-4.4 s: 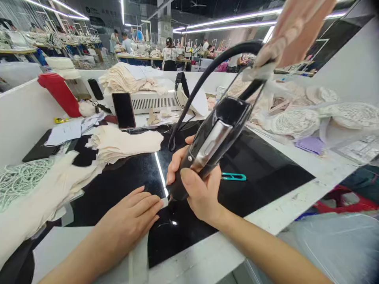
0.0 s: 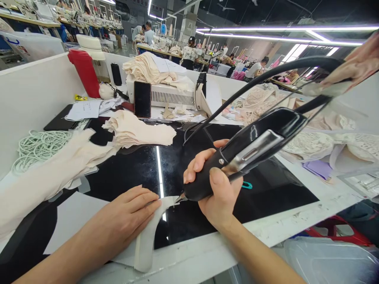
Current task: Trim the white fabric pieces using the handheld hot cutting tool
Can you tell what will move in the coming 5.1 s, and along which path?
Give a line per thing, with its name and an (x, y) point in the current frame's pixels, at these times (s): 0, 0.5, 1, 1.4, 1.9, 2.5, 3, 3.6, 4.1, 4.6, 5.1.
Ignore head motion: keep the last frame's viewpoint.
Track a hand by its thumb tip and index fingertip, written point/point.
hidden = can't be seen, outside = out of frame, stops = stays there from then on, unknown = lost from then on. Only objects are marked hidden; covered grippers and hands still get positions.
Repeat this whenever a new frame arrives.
black handheld hot cutting tool: (247, 153) (253, 158) (256, 167) (280, 181) (264, 170) (236, 156) (221, 153) (230, 164) (220, 158) (208, 153) (203, 150)
white fabric piece: (111, 227) (113, 219) (113, 212) (118, 217) (116, 214) (118, 216) (118, 216) (116, 217) (116, 217) (117, 216) (116, 220)
left hand: (150, 212)/(164, 206) (121, 224)/(156, 206) (119, 221)/(152, 203) (158, 231)/(163, 213) (163, 255)/(168, 212) (163, 259)/(170, 216) (163, 259)/(169, 217) (158, 258)/(160, 220) (156, 259)/(159, 224) (159, 259)/(158, 226) (131, 243)/(147, 219)
right hand: (209, 166)/(216, 146) (210, 175)/(220, 152) (206, 186)/(219, 160) (225, 202)/(233, 171) (214, 190)/(223, 161) (195, 176)/(207, 154) (187, 169)/(198, 151) (182, 188)/(197, 159) (177, 182)/(190, 154) (168, 172)/(182, 150) (165, 167)/(181, 145)

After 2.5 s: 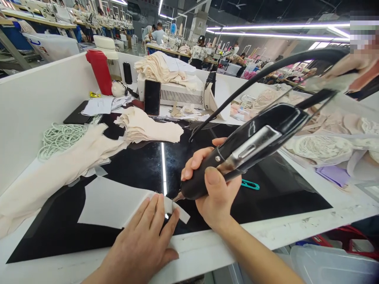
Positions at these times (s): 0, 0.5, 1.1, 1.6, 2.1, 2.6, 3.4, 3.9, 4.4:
black handheld hot cutting tool: (245, 150) (230, 147) (240, 155) (230, 150) (218, 145) (214, 143) (268, 166) (264, 167) (270, 167)
left hand: (167, 249)/(176, 209) (167, 248)/(175, 210) (164, 245)/(166, 211) (162, 246)/(165, 215) (164, 247)/(164, 216) (140, 228)/(154, 208) (140, 232)/(145, 227) (135, 226)/(150, 220) (168, 224)/(176, 221)
right hand: (205, 166)/(217, 148) (197, 160)/(207, 146) (193, 175)/(207, 152) (189, 170)/(201, 146) (180, 161)/(193, 143) (177, 157)/(191, 139) (223, 190)/(227, 160) (217, 191)/(224, 159) (223, 192)/(228, 161)

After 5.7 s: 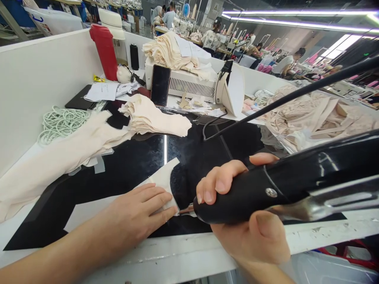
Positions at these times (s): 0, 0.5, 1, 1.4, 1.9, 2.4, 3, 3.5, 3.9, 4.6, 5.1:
black handheld hot cutting tool: (308, 181) (286, 159) (281, 161) (283, 158) (276, 145) (274, 143) (275, 154) (272, 154) (275, 152) (274, 150) (275, 154)
white fabric piece: (126, 204) (125, 203) (125, 202) (124, 203) (122, 203) (121, 205) (126, 231) (128, 241) (129, 242) (132, 246) (132, 242)
left hand: (163, 216)/(178, 211) (162, 213)/(176, 210) (159, 213)/(178, 209) (158, 211)/(176, 206) (164, 211)/(175, 205) (164, 211)/(177, 205) (163, 210)/(171, 207) (151, 212)/(169, 205) (153, 213)/(171, 208) (168, 233)/(175, 214) (162, 194)/(171, 194)
right hand: (255, 209)/(254, 164) (240, 179)/(247, 148) (231, 178)/(244, 148) (230, 169)/(243, 147) (226, 160)/(237, 140) (218, 158)/(231, 140) (226, 177)/(236, 148) (230, 176)/(239, 145) (223, 170)/(237, 145) (221, 168)/(235, 144) (222, 175)/(236, 146)

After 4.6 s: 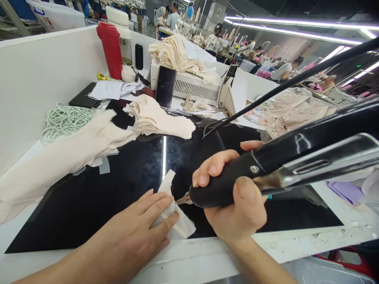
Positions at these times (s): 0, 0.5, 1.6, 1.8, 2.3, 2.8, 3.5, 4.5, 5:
black handheld hot cutting tool: (291, 159) (295, 164) (294, 169) (294, 169) (297, 170) (296, 161) (280, 150) (274, 143) (272, 138)
left hand: (172, 235)/(179, 216) (166, 196)/(174, 196) (162, 212)/(172, 202) (161, 211)/(170, 206) (161, 218)/(174, 207) (161, 218)/(174, 206) (160, 216)/(174, 207) stops
right hand: (237, 174)/(248, 151) (238, 181)/(248, 152) (247, 183)/(254, 153) (247, 178)/(252, 153) (248, 187)/(258, 154) (242, 176)/(253, 148) (226, 159)/(236, 144) (226, 151)/(236, 137) (223, 146)/(234, 134)

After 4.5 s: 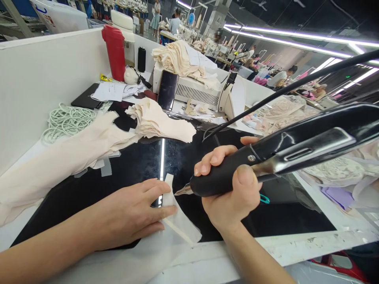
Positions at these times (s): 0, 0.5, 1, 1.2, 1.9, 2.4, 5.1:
black handheld hot cutting tool: (281, 152) (279, 147) (279, 146) (295, 146) (316, 131) outside outside
white fabric piece: (139, 255) (139, 256) (138, 256) (138, 255) (137, 255) (165, 283) (158, 122)
left hand: (161, 219)/(176, 210) (161, 219)/(176, 210) (161, 219)/(176, 210) (162, 217)/(175, 205) (156, 192)/(156, 202) (182, 237)/(186, 235) unknown
right hand: (237, 160)/(245, 145) (234, 155)/(242, 142) (236, 153)/(242, 140) (247, 155)/(253, 141) (277, 155)/(273, 142) unknown

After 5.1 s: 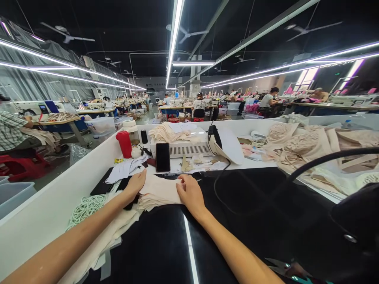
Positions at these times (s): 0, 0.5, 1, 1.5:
right hand: (180, 184)/(177, 180) (170, 191)/(165, 185) (168, 189)/(168, 180) (167, 189)/(168, 180)

